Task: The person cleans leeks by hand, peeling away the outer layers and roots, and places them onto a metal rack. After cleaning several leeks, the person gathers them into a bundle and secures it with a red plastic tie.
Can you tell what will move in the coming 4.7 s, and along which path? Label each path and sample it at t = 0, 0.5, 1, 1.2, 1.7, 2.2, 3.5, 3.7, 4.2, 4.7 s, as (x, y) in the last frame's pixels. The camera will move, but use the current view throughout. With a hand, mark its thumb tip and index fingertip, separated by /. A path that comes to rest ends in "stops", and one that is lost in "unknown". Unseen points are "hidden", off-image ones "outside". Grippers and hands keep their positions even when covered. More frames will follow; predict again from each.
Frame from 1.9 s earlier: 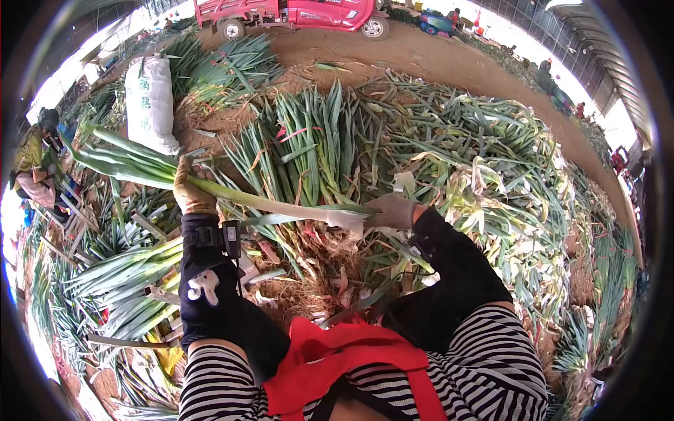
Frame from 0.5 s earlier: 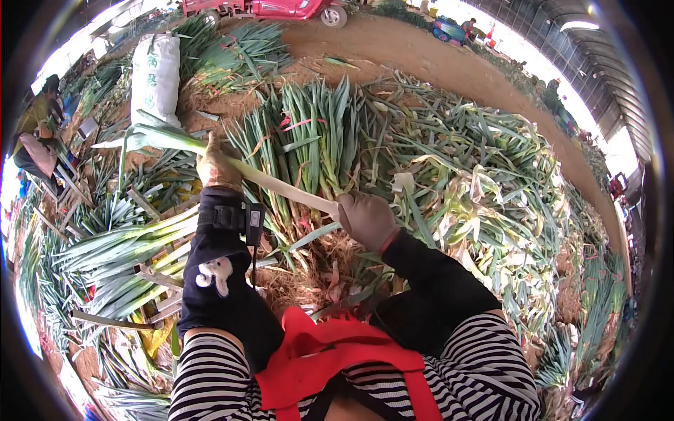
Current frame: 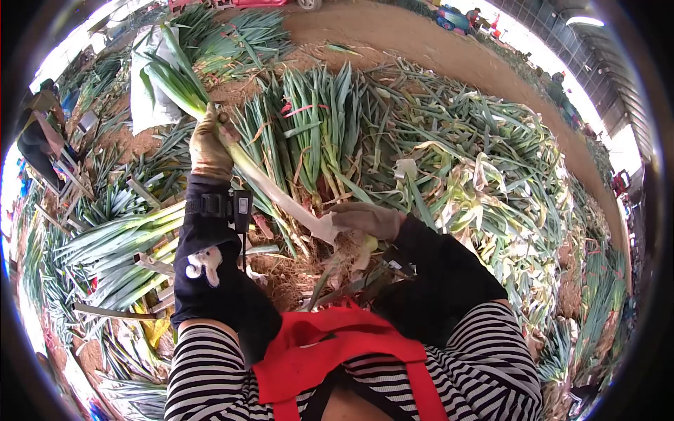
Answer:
leek with a long white stalk: (234, 151) (235, 153) (185, 163) (170, 166) (196, 167) (200, 164) (194, 145) (203, 75) (187, 113) (64, 317)
left hand: (209, 107)/(215, 111) (208, 109)/(215, 116) (139, 131)/(148, 127) (126, 148)/(136, 137) (149, 128)/(170, 137) (152, 127)/(174, 104) (182, 111)/(186, 115) (312, 147)/(286, 126) (190, 101)/(198, 105) (51, 310)/(55, 306)
right hand: (345, 221)/(334, 219) (332, 229)/(334, 222) (368, 233)/(369, 227) (451, 164)/(458, 148) (310, 235)/(303, 230) (308, 245)/(305, 244) (297, 232)/(300, 221) (306, 194)/(302, 181) (308, 250)/(305, 234) (320, 247)/(325, 237)

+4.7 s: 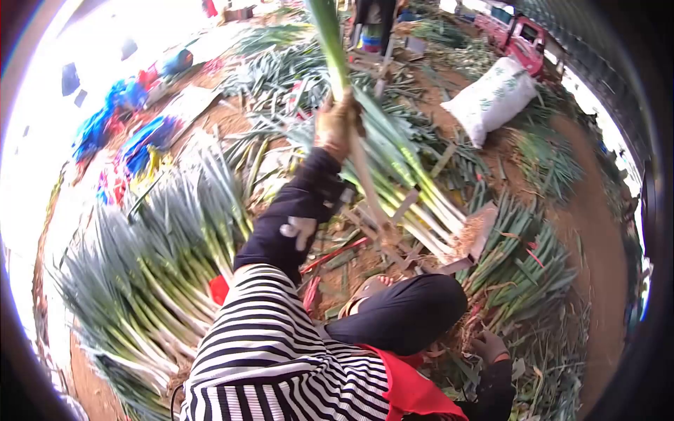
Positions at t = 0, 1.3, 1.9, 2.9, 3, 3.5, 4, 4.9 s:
leek with a long white stalk: (345, 111) (232, 224) hidden hidden hidden hidden hidden hidden
thick leek with bushy roots: hidden hidden hidden hidden hidden hidden (528, 293) (552, 331)
small thin leek: hidden hidden (467, 276) (490, 265) (484, 267) (475, 273) stops
left hand: (350, 91)/(351, 96) (244, 249)/(239, 243) (447, 123)/(457, 125) (523, 222)/(526, 230) (525, 226)/(527, 233) (525, 229)/(524, 237) (534, 251)/(532, 258) (529, 344)/(530, 347)
right hand: (472, 342)/(477, 342) (454, 341)/(454, 344) (454, 333)/(452, 340) (463, 303)/(476, 300) (456, 307)/(466, 305) (458, 300)/(460, 309) (527, 312)/(522, 309) (565, 345)/(549, 340)

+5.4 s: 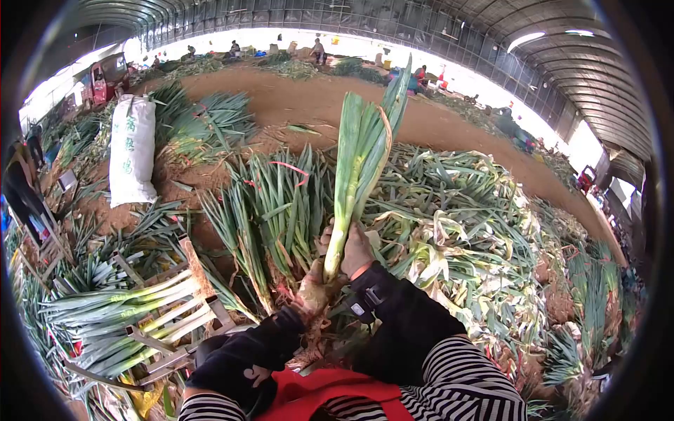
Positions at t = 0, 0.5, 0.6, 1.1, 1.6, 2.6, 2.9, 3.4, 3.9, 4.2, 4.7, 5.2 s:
thick leek with bushy roots: (340, 226) (297, 205) (286, 206) (323, 222) (319, 215) (311, 200) (311, 219) (300, 228) (241, 246) (230, 248) (231, 240) (228, 244)
left hand: (343, 278)/(337, 264) (313, 251)/(315, 254) (307, 252)/(305, 250) (319, 275)/(301, 242) (323, 275)/(320, 257) (292, 277)/(318, 255) (312, 285)/(327, 268) (253, 221)/(260, 227) (190, 224)/(232, 216) (172, 228)/(202, 209) (196, 224)/(215, 218) (199, 218)/(206, 217)
right hand: (352, 216)/(333, 221) (391, 219)/(381, 225) (398, 215)/(387, 221) (330, 208)/(326, 208) (319, 221)/(310, 225) (378, 221)/(388, 217) (326, 200)/(304, 208) (298, 232)/(295, 230) (291, 247)/(284, 239) (276, 296)/(272, 272) (286, 252)/(288, 252) (320, 227)/(316, 239)

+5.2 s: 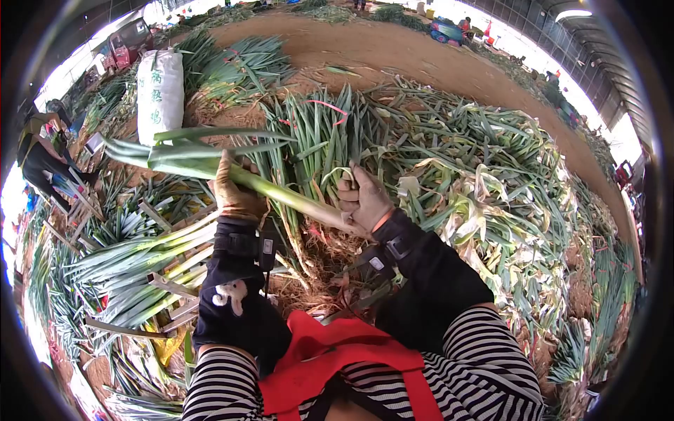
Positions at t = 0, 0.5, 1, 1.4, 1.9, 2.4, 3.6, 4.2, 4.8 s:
thick leek with bushy roots: (253, 181) (204, 186) (229, 180) (210, 174) (226, 185) (213, 193) (229, 177) (231, 182) (224, 182)
left hand: (222, 154)/(231, 153) (161, 173)/(180, 162) (175, 170)/(197, 149) (163, 182)/(188, 149) (172, 177)/(205, 152) (154, 185)/(188, 150) (186, 158)/(204, 155) (189, 157)/(212, 161) (200, 155)/(208, 159)
right hand: (356, 164)/(351, 177) (386, 173)/(401, 155) (312, 199)/(321, 198) (319, 213)/(317, 200) (303, 219)/(303, 241) (318, 195)/(317, 218) (345, 203)/(348, 172) (326, 229)/(336, 210) (337, 202)/(340, 197)

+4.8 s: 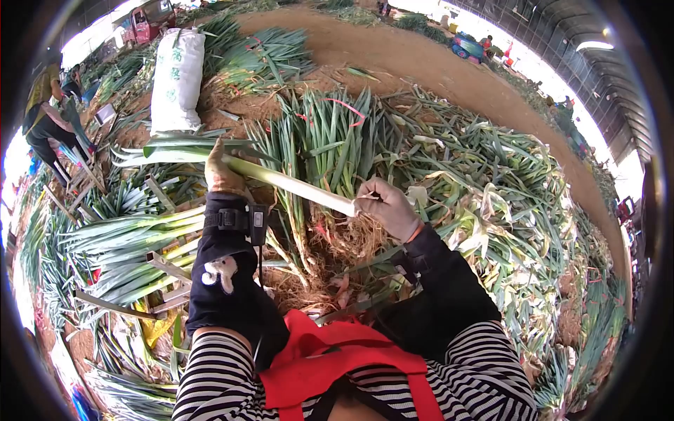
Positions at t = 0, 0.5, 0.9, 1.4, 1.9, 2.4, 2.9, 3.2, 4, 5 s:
thick leek with bushy roots: (242, 167) (232, 167) (281, 163) (287, 164) (280, 161) (134, 144) (149, 222) (148, 234) stops
slender leek with splayed leaves: hidden hidden hidden hidden hidden hidden (290, 203) (290, 203) (300, 201) (310, 183)
left hand: (220, 137)/(228, 142) (222, 145)/(220, 145) (274, 149)/(243, 155) (291, 150)/(248, 154) (277, 144)/(275, 148) (121, 135)/(114, 139) (132, 213)/(140, 218) (133, 163)/(141, 161) (241, 175)/(251, 176) (302, 159)/(315, 165)
right hand: (356, 203)/(360, 198) (435, 173)/(438, 176) (391, 190)/(395, 188) (362, 234)/(354, 216) (341, 237)/(338, 233) (331, 210)/(323, 216) (341, 235)/(339, 237) (341, 239)/(348, 243) (308, 255)/(316, 249) (355, 280)/(361, 279)

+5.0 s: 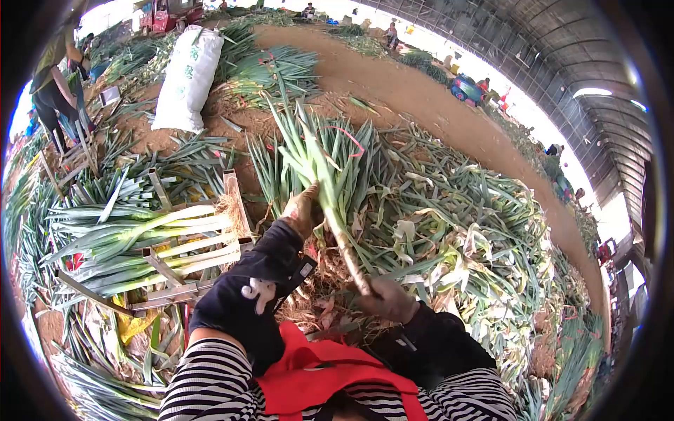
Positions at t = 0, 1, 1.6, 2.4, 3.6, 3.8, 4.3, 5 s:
slender leek with splayed leaves: (330, 205) (321, 197) (264, 164) (291, 180) (205, 180) (207, 190) (210, 197) (248, 198)
leafy unpeeled leek: hidden hidden hidden hidden (293, 237) (293, 237) (292, 222) (331, 199)
left hand: (315, 182)/(324, 189) (311, 178)/(322, 186) (252, 150)/(260, 153) (288, 174)/(287, 175) (182, 147)/(187, 150) (191, 151)/(197, 148) (214, 171)/(223, 168) (264, 183)/(265, 184)
right hand: (359, 298)/(361, 298) (370, 224)/(361, 226) (455, 239)/(468, 228) (340, 178)/(334, 178) (473, 235)/(485, 227) (484, 197)/(497, 191) (287, 266)/(298, 262) (331, 237)/(328, 246)

